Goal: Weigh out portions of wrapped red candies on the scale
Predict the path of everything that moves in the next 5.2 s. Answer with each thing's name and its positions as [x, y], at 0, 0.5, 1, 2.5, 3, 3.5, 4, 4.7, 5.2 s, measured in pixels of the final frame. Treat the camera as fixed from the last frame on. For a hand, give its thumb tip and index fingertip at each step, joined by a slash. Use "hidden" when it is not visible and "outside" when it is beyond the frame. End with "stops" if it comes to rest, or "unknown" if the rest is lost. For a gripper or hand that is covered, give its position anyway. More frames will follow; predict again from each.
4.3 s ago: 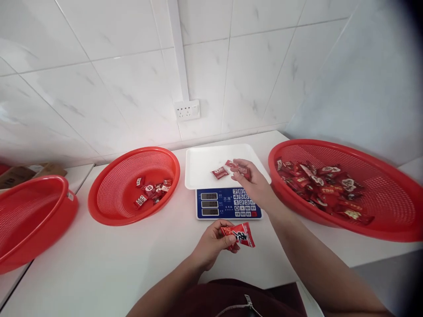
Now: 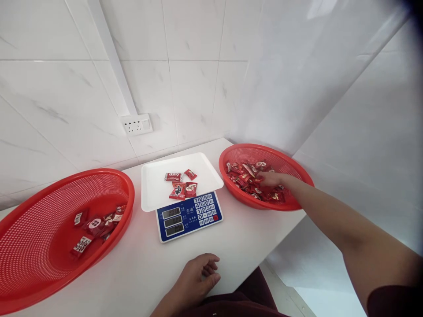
orange-red candy with yellow print: hidden hidden [240, 160] [182, 179] stops
left hand: [217, 277]/[219, 263] [218, 281]/[221, 263] [220, 282]/[221, 263] [219, 278]/[221, 272] [216, 273]/[219, 268] stops

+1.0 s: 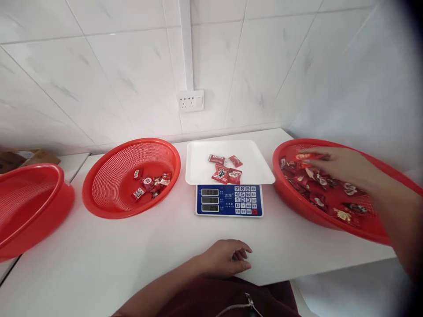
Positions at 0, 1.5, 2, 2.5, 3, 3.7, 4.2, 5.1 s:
orange-red candy with yellow print: [306, 157] [225, 162] stops
left hand: [251, 270]/[253, 254] [250, 266]/[251, 262] [247, 261]/[250, 258] [245, 259]/[249, 255] [247, 263]/[249, 255] stops
right hand: [302, 162]/[299, 158] [250, 241]/[245, 243] [334, 205]/[318, 199] [333, 192]/[334, 190] [325, 189]/[323, 179] [316, 169]/[305, 164] unknown

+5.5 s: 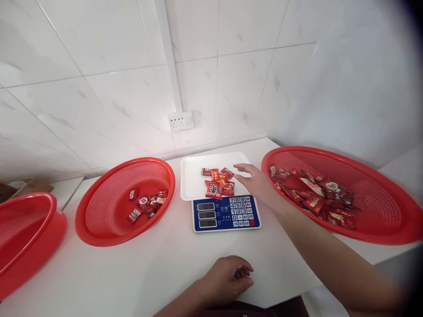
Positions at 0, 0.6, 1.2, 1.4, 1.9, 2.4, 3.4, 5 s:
orange-red candy with yellow print: [218, 176] [218, 176] [218, 176] [218, 176] [218, 176] [188, 180] [122, 189] [125, 190]
left hand: [251, 283]/[255, 274] [253, 283]/[256, 275] [253, 283]/[255, 275] [252, 280]/[255, 274] [239, 216]/[232, 193] [239, 187]/[230, 171] [133, 179]/[128, 173] unknown
right hand: [236, 175]/[233, 169] [245, 249]/[241, 247] [244, 246]/[239, 244] [244, 246]/[239, 245] [245, 247]/[238, 245] [247, 250]/[239, 249] [245, 251]/[238, 250] [319, 204]/[303, 192]

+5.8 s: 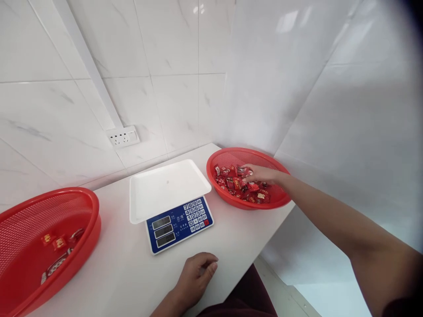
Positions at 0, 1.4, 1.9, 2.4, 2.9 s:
pair of red candies with white spots and round emblem: hidden [232, 174] [200, 164] [161, 197] [161, 197]
right hand: [243, 181]/[239, 170] [231, 178]/[232, 175] [198, 160]/[199, 156] [205, 169]/[202, 163] [245, 193]/[235, 186]

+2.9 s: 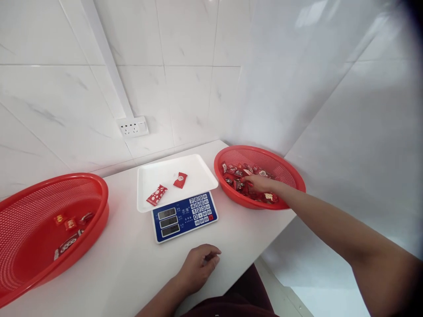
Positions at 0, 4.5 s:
right hand: [251, 192]/[241, 184] [240, 183]/[235, 177]

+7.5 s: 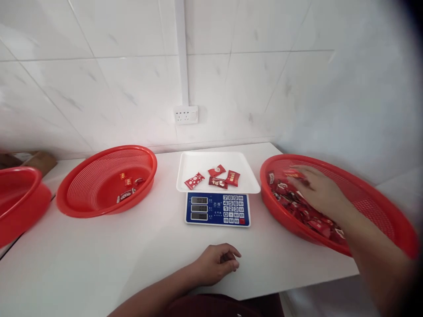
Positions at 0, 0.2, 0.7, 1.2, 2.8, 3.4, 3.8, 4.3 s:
bright orange-red candy: [295, 175] [247, 242] [222, 277] [204, 221] [213, 269] [212, 269] [212, 273] [213, 276]
small red candy with white pattern: hidden [246, 225] [227, 259] [211, 199] [209, 176] stops
left hand: [242, 265]/[241, 258] [233, 245]/[234, 234] [231, 260]/[228, 248] [219, 206]/[215, 198] [231, 247]/[229, 251] [230, 249]/[230, 253] [230, 254]/[231, 255] [230, 258]/[232, 257]
right hand: [287, 176]/[283, 172] [249, 239]/[238, 232] [230, 265]/[219, 246] [231, 260]/[226, 238] [305, 209]/[295, 199] [319, 195]/[307, 176] [297, 215]/[284, 203] [304, 190]/[305, 190]

